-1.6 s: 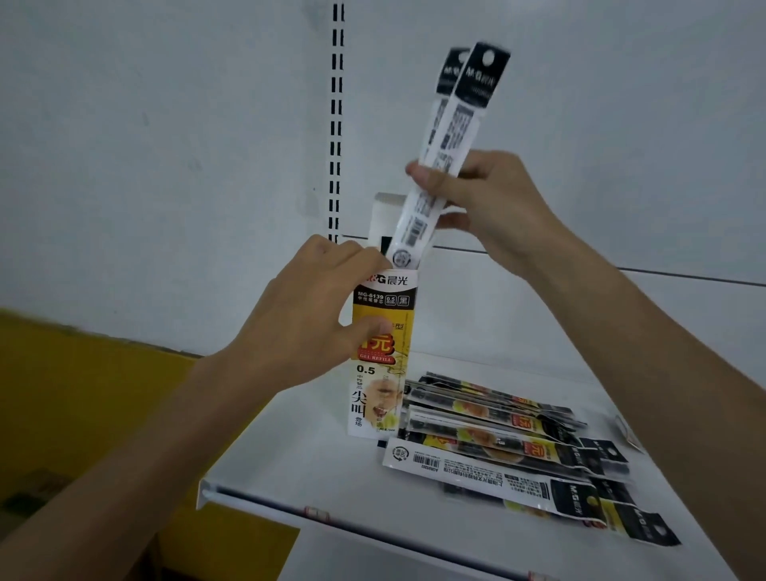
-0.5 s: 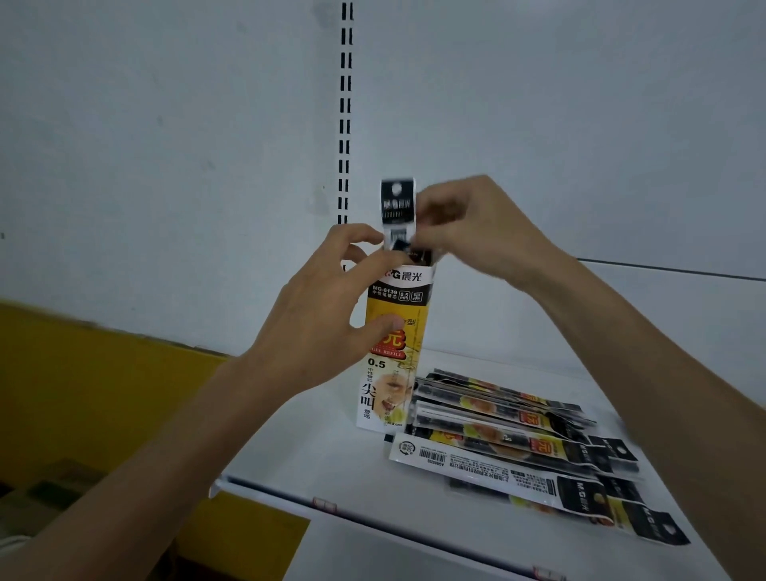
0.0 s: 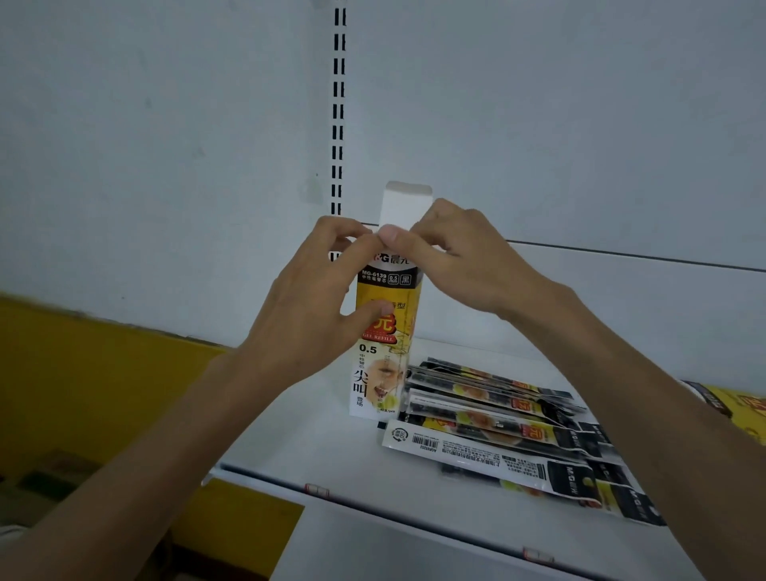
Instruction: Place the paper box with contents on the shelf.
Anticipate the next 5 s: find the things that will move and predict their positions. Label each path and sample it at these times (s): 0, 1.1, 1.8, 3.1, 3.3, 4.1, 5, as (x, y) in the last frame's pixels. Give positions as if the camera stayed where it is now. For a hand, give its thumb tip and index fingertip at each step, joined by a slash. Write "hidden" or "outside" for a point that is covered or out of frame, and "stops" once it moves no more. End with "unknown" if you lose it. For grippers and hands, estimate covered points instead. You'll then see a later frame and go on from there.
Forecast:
pair of pen refill packages: hidden (544, 364) (518, 383) (571, 219) (570, 165) (476, 125) (397, 190)
left hand: (390, 301)/(386, 237) (398, 314)/(394, 236) (405, 317)/(398, 235) (392, 310)/(373, 236) (396, 267)/(379, 238) (395, 275)/(389, 258) (401, 284)/(376, 239)
right hand: (377, 220)/(393, 263) (542, 341)/(513, 354) (496, 396)/(505, 391) (540, 178)/(510, 234) (513, 158)/(512, 168) (429, 106)/(434, 127) (388, 172)/(377, 156)

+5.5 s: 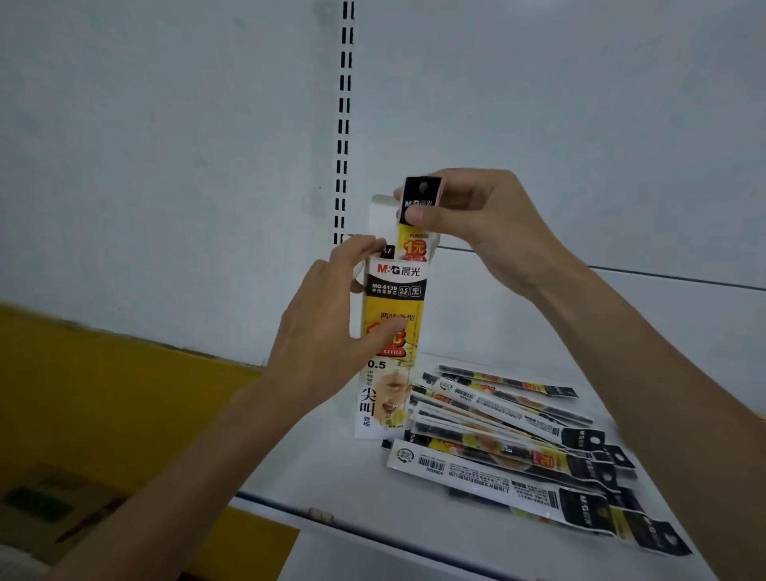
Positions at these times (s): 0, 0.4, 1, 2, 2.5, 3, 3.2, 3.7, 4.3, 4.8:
yellow and white pen refill box: (389, 349) (390, 346) (393, 349) (401, 353) (407, 354) (409, 354) (416, 356) (408, 350) (404, 350) (398, 351)
pair of pen refill packages: (415, 242) (410, 241) (397, 248) hidden hidden hidden hidden hidden hidden hidden
pair of pen refill packages: hidden hidden hidden (513, 400) (505, 391) (498, 325) (514, 266) (499, 138) (477, 143) (406, 181)
left hand: (410, 321)/(380, 237) (407, 319)/(384, 245) (411, 324)/(382, 245) (411, 329)/(391, 254) (404, 317)/(392, 247) (407, 316)/(396, 248) (415, 318)/(414, 249) (415, 326)/(418, 271) (419, 333)/(415, 281) (408, 328)/(404, 253)
right hand: (406, 216)/(399, 193) (422, 217)/(415, 195) (398, 240)/(398, 250) (486, 407)/(486, 387) (523, 361)/(482, 362) (483, 337)/(490, 338) (486, 284)/(496, 296) (452, 136)/(471, 148) (439, 154)/(436, 192) (374, 207)/(365, 210)

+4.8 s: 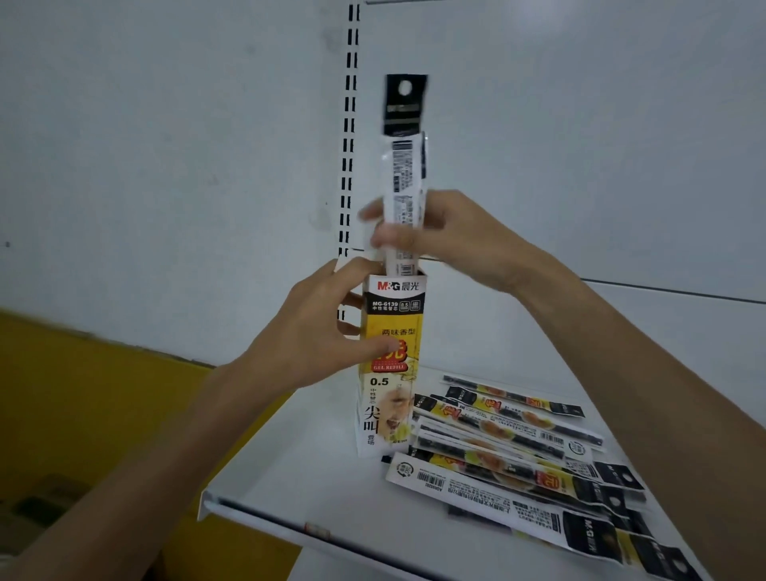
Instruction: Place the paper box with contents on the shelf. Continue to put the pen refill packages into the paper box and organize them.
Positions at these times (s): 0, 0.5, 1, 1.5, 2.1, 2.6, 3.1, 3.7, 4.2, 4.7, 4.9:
yellow and white pen refill box: (390, 364) (390, 365) (393, 364) (389, 352) outside outside outside outside stops
pair of pen refill packages: (403, 198) (395, 251) (395, 270) hidden hidden hidden hidden hidden hidden hidden hidden
bunch of pen refill packages: hidden hidden hidden hidden hidden hidden hidden (486, 445) (477, 425) (452, 389) (430, 396)
pair of pen refill packages: hidden hidden hidden hidden hidden hidden hidden (508, 503) (493, 512) (511, 485) (545, 449)
left hand: (406, 341)/(401, 268) (411, 339)/(383, 242) (410, 339)/(382, 248) (410, 328)/(387, 241) (757, 419)/(740, 396) (747, 525)/(711, 482) (621, 449)/(638, 440) (523, 476)/(524, 441) (508, 438)/(494, 430) (476, 376)/(475, 387) (447, 374)/(458, 373)
right hand: (371, 223)/(364, 226) (402, 215)/(402, 194) (398, 252)/(389, 273) (436, 252)/(420, 252) outside outside (712, 446)/(674, 384) (569, 461)/(553, 454) (579, 475)/(573, 452) (543, 472)/(527, 449) (584, 418)/(561, 420)

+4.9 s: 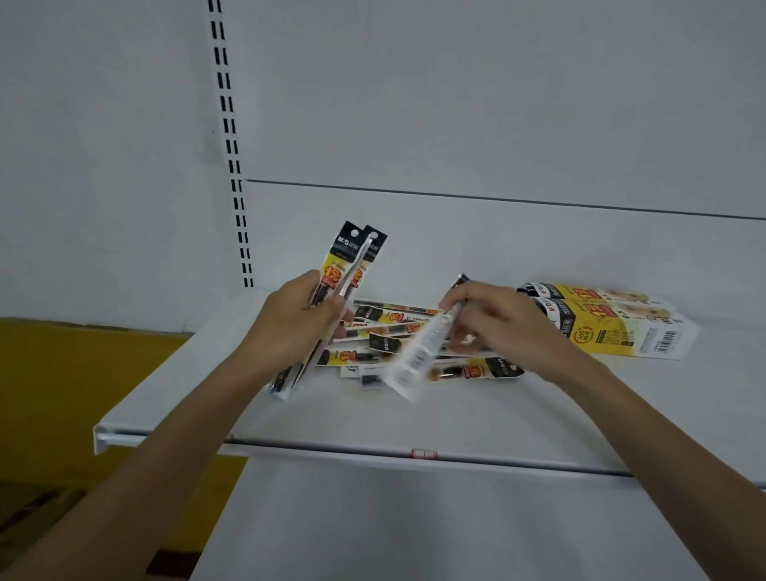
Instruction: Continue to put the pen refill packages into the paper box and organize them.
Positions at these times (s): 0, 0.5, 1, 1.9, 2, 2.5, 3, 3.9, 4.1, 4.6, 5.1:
bunch of pen refill packages: (327, 309) (317, 321) (330, 311) (731, 378) outside outside outside outside outside outside outside
pair of pen refill packages: (427, 339) (461, 348) (459, 299) outside outside hidden hidden outside outside outside outside
left hand: (341, 288)/(351, 286) (336, 299)/(346, 300) (354, 291)/(345, 308) outside/(740, 398) outside outside outside outside outside outside outside
right hand: (459, 310)/(440, 314) (429, 349)/(420, 335) (438, 294)/(452, 308) outside outside unknown

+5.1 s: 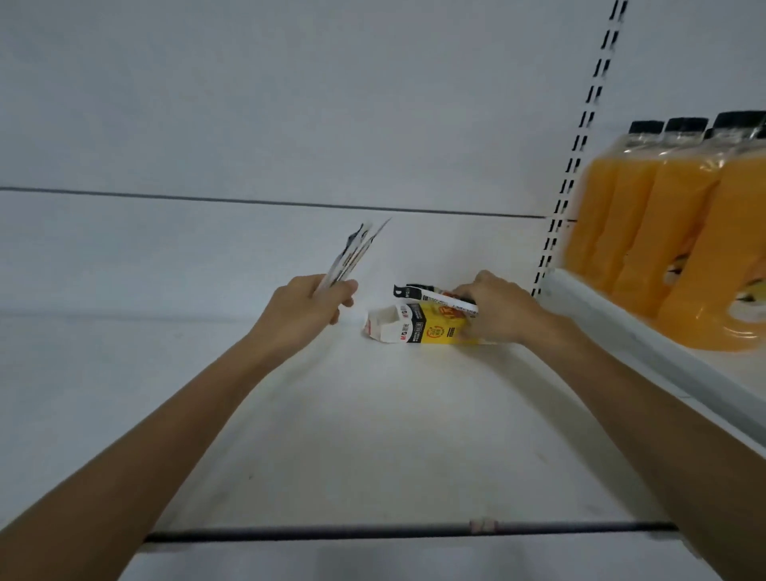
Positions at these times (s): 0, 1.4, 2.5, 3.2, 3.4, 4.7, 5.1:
bunch of pen refill packages: (329, 283) (348, 223) (325, 230) (322, 239) (330, 244) (316, 240) (308, 242)
pair of pen refill packages: (455, 302) (503, 192) (368, 203) (368, 203) (368, 203) hidden hidden
yellow refill box with red-edged flap: (437, 323) (391, 315) (370, 315) stops
left hand: (348, 276)/(352, 304) (401, 272)/(416, 222) (377, 228)/(358, 211) (388, 229)/(365, 211) (388, 240)/(375, 223) (378, 231)/(358, 215) (371, 231)/(353, 227)
right hand: (455, 331)/(447, 307) (466, 217)/(459, 225) (380, 117)/(418, 81) (338, 147)/(334, 147) (341, 180)/(341, 183) (355, 185)/(350, 120) (344, 211)/(339, 203)

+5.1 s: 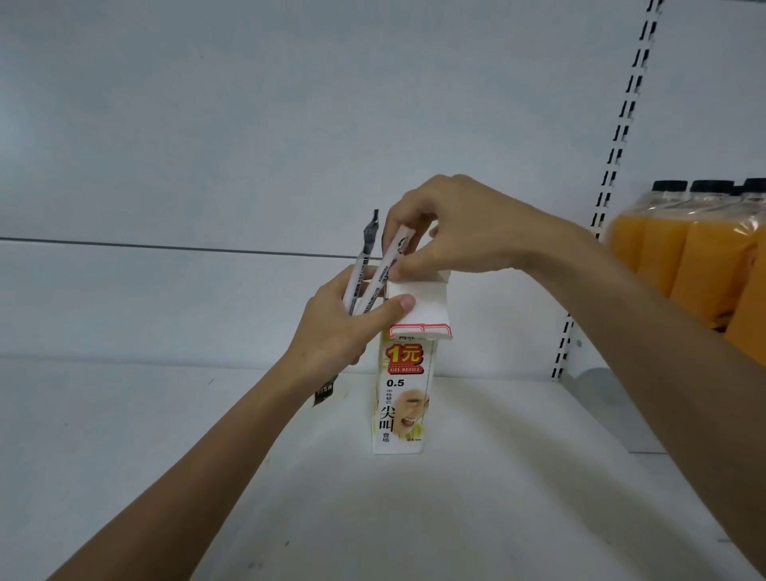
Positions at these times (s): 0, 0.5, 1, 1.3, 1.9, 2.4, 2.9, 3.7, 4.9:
bunch of pen refill packages: (349, 300) (352, 294) (349, 296) (350, 297) (349, 297) (349, 298) (357, 299) (427, 271) hidden
yellow refill box with red-edged flap: (406, 369) (406, 368) (404, 367) (404, 368) (405, 369) (406, 370) (402, 371) (410, 377) (275, 371)
single pen refill package: (364, 309) (506, 133) (451, 158) (454, 177) (474, 187) (427, 207) hidden hidden hidden
left hand: (411, 289)/(393, 285) (414, 287)/(395, 269) (410, 287)/(390, 268) (410, 286)/(391, 267) (407, 286)/(386, 265) (408, 287)/(385, 262) (413, 291)/(393, 265) (430, 304)/(409, 240) (278, 334)/(184, 264)
right hand: (386, 271)/(381, 263) (544, 90)/(556, 70) (431, 208)/(412, 212) (444, 216)/(414, 210) (463, 231)/(450, 214) (409, 251)/(440, 122) (343, 266)/(370, 264) (422, 245)/(418, 248) (250, 363)/(279, 304)

